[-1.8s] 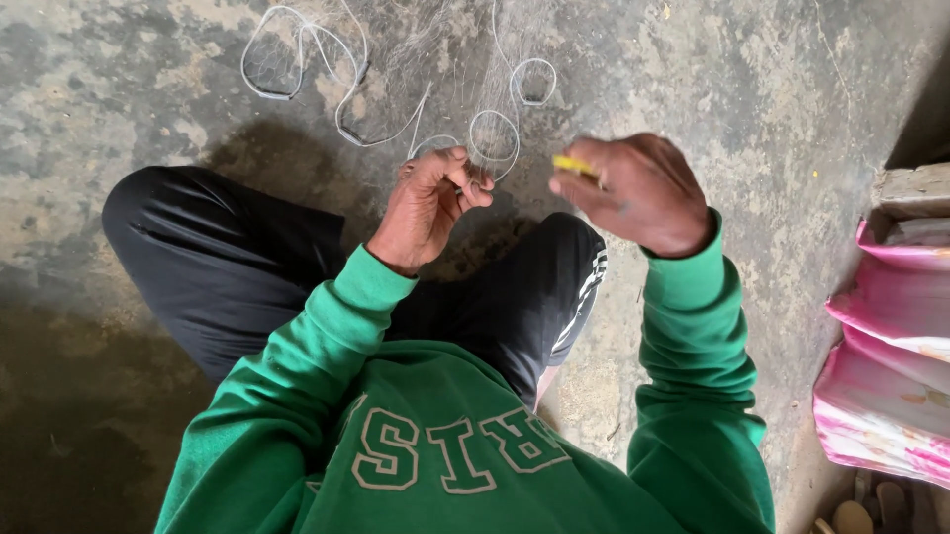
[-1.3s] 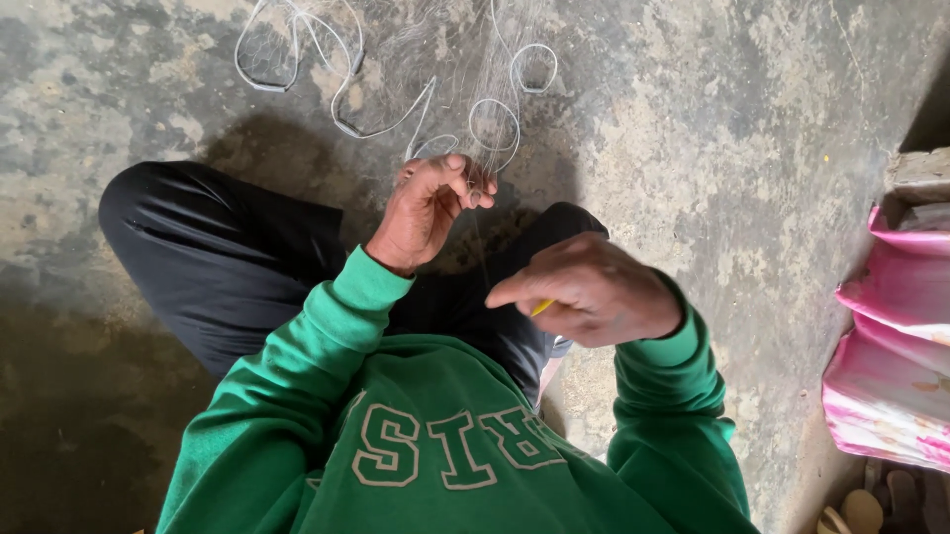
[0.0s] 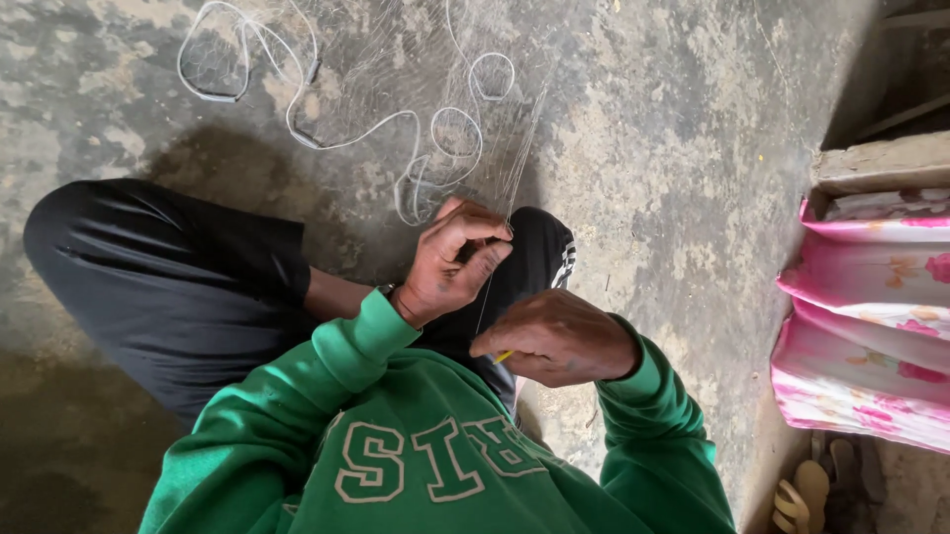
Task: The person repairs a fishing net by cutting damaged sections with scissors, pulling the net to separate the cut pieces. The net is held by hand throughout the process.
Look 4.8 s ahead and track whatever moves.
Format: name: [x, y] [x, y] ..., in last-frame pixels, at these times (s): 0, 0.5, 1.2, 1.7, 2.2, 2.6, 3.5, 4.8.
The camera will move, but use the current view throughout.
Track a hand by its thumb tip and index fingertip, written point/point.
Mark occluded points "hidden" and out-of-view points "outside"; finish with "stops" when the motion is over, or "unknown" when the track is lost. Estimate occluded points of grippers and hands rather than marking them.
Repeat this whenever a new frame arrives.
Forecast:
yellow netting needle: [506, 356] [531, 188] [505, 205] [378, 209] [272, 408] [423, 214] [229, 374] [249, 437]
fishing net with white weighted cord: [438, 104] [447, 101] [428, 113] [425, 83] [417, 104] [418, 104] [428, 101] [414, 97]
left hand: [507, 242]/[504, 242] [507, 250]/[514, 245] [516, 251]/[522, 243] [477, 241]/[488, 240] [362, 207]/[417, 236] [389, 214]/[414, 238] [343, 174]/[411, 197] [320, 180]/[378, 200]
right hand: [495, 348]/[481, 358] [545, 196]/[538, 174] [523, 187]/[534, 194] [406, 195]/[414, 204] [292, 374]/[279, 367] [433, 213]/[426, 209] [261, 336]/[250, 351] [255, 436]/[236, 433]

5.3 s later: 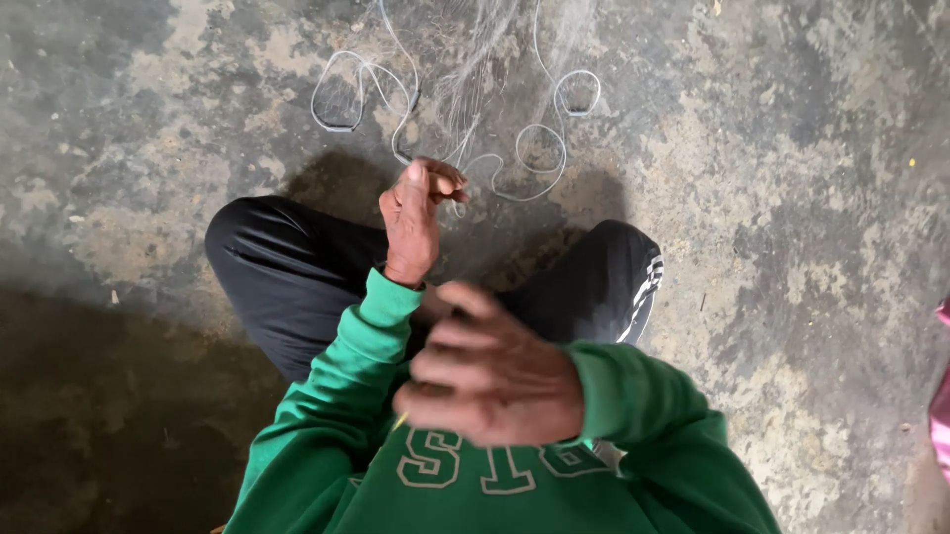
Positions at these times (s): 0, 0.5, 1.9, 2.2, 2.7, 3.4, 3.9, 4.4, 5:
yellow netting needle: [399, 421] [496, 186] [601, 146] [587, 246] [529, 303] [544, 321] [491, 313] [504, 314] [513, 309]
fishing net with white weighted cord: [475, 92] [459, 92] [482, 100] [484, 104] [489, 110] [504, 113] [505, 102] [516, 96] [513, 90]
left hand: [417, 170]/[453, 198] [472, 175]/[492, 209] [502, 176]/[505, 209] [509, 179]/[512, 211] [508, 235]/[506, 240] [570, 254]/[568, 239] [524, 215]/[487, 181] [520, 220]/[496, 189] [534, 202]/[492, 188]
right hand: [410, 390]/[412, 391] [510, 184]/[521, 192] [578, 157]/[589, 148] [575, 246]/[552, 244] [533, 292]/[513, 293] [531, 328]/[536, 314] [484, 327]/[503, 303] [491, 331]/[485, 295] [492, 332]/[481, 299]

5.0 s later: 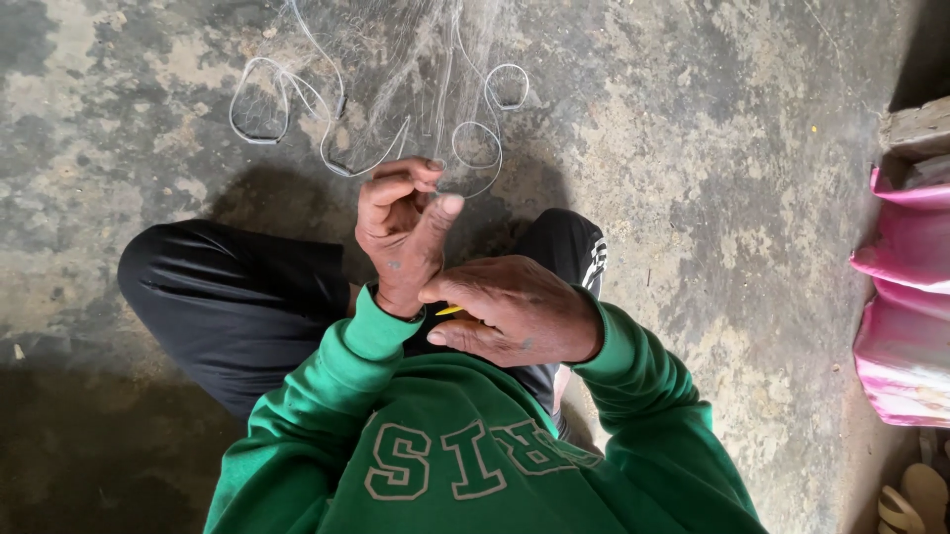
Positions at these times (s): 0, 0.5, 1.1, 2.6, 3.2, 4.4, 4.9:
yellow netting needle: [450, 310] [511, 306] [586, 249] [397, 198] [395, 166] [222, 109] [236, 138]
fishing net with white weighted cord: [423, 89] [421, 95] [422, 131] [388, 120] [473, 170] [386, 178] [401, 178]
left hand: [461, 200]/[415, 190] [460, 217]/[443, 204] [531, 241]/[540, 233] [466, 236]/[487, 239] [471, 233]/[486, 240] [437, 220]/[453, 222] [429, 234]/[447, 229]
right hand: [430, 336]/[417, 303] [473, 337]/[444, 304] [579, 253]/[553, 225] [422, 164]/[432, 177] [423, 159]/[420, 165] [229, 112]/[263, 122] [256, 142]/[274, 134]

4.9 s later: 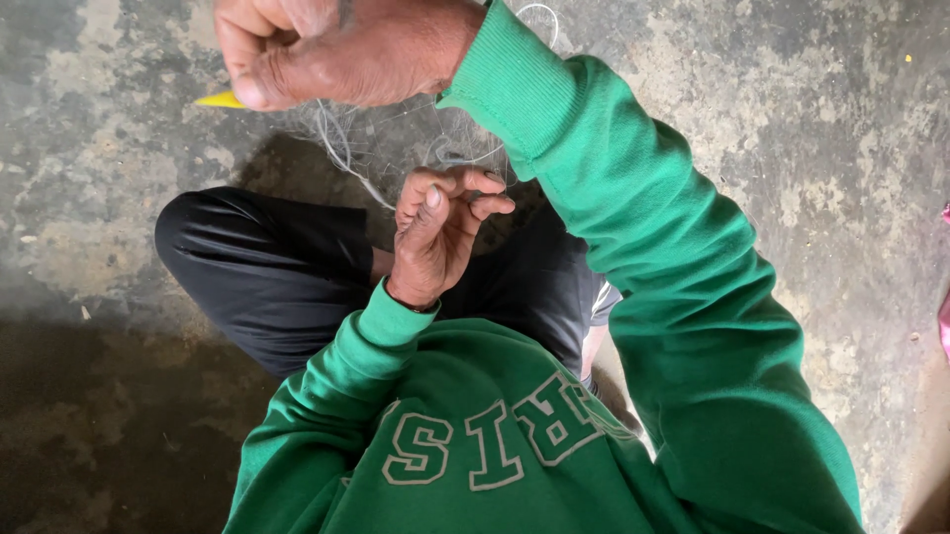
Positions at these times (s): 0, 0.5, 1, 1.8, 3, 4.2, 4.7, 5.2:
yellow netting needle: [226, 99] [365, 141] hidden hidden hidden [348, 274] [320, 367] [333, 370]
fishing net with white weighted cord: [408, 136] [462, 154] [391, 116] [419, 100] [461, 83] [446, 75] [438, 80] [425, 81]
left hand: [440, 196]/[460, 190] [481, 219]/[497, 214] [508, 214]/[523, 209] [513, 208]/[528, 205] [413, 194]/[458, 200] [399, 185]/[454, 187] [373, 176]/[430, 180] [362, 179]/[415, 187]
right hand: [244, 102]/[266, 93] [393, 123]/[406, 122] [474, 113]/[495, 131] [513, 111]/[536, 123] [305, 347]/[299, 346] [417, 200]/[448, 193] [345, 344]/[328, 348] [351, 342]/[343, 359]

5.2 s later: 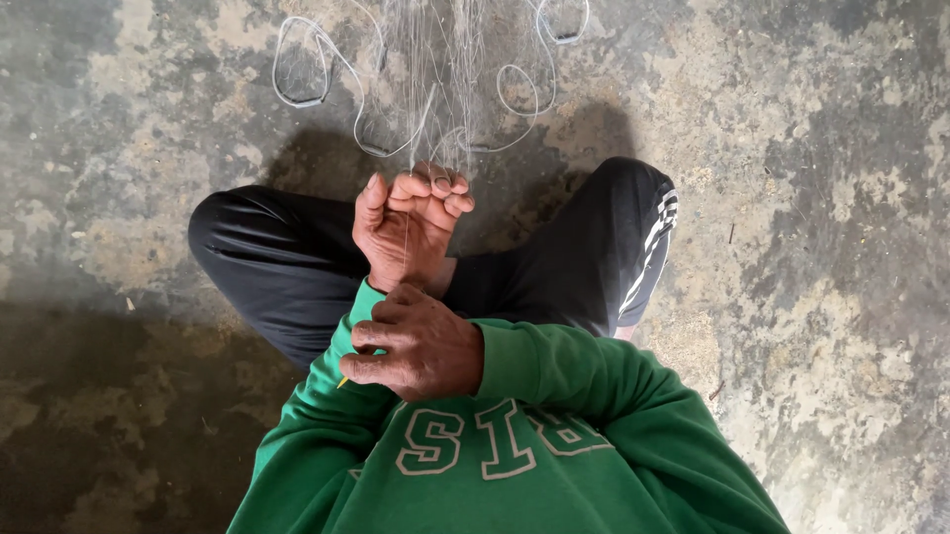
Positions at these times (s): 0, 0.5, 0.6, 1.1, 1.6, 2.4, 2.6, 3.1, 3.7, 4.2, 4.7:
yellow netting needle: [343, 381] [378, 396] [416, 315] [433, 167] [441, 168] [436, 333] [385, 377] [438, 379] [552, 362] [561, 355] [418, 220]
fishing net with white weighted cord: [438, 82] [424, 75] [422, 75] [425, 63] [425, 64] [437, 70] [442, 73] [433, 71] [440, 77] [372, 127] [361, 109]
left hand: [375, 183]/[428, 192] [372, 191]/[416, 204] [372, 178]/[419, 200] [406, 159]/[443, 199] [432, 165]/[462, 194] [464, 148]/[479, 192] [461, 161]/[481, 196] [375, 172]/[382, 175] [353, 186]/[371, 186] [292, 305]/[310, 283] [289, 324]/[308, 335]
right hand: [360, 354]/[354, 369] [400, 359]/[395, 371] [447, 295]/[433, 303] [458, 160]/[454, 171] [444, 162]/[433, 143] [451, 350]/[424, 329] [397, 368]/[389, 378] [444, 367]/[432, 378] [556, 362]/[531, 365] [572, 352]/[549, 339] [402, 239]/[382, 227]

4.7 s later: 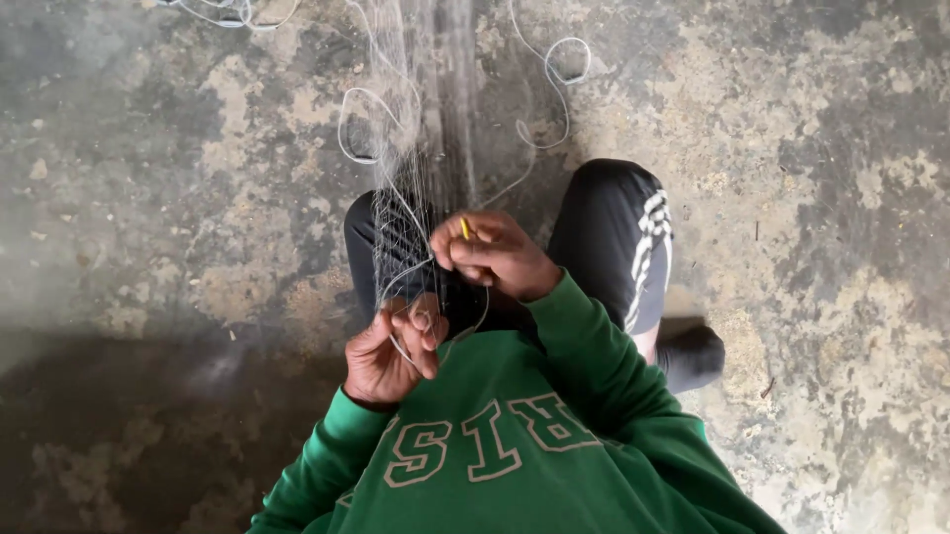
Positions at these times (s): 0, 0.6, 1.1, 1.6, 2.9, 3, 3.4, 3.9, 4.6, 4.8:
yellow netting needle: [466, 230] [531, 233] [561, 242] [547, 244] [530, 244] [526, 246] [508, 254] [474, 270] [479, 143] [478, 135]
fishing net with white weighted cord: [422, 156] [412, 154] [452, 132] [439, 111] [422, 95] [421, 93] [419, 100] [418, 101] [437, 104] [436, 105]
left hand: [378, 316]/[392, 322] [315, 266]/[318, 255] [418, 223]/[423, 214] [369, 198]/[381, 208] [431, 220]/[410, 203] [444, 223]/[416, 203] [455, 217]/[428, 193] [462, 209]/[419, 189] [501, 213]/[462, 186] [498, 214]/[460, 187]
right hand: [456, 243]/[440, 238] [492, 242]/[493, 241] [527, 249]/[528, 252] [515, 253]/[517, 253] [505, 242]/[509, 211] [491, 269]/[497, 243] [441, 341]/[455, 336] [429, 285]/[434, 275] [482, 140]/[473, 122] [482, 138]/[476, 116]

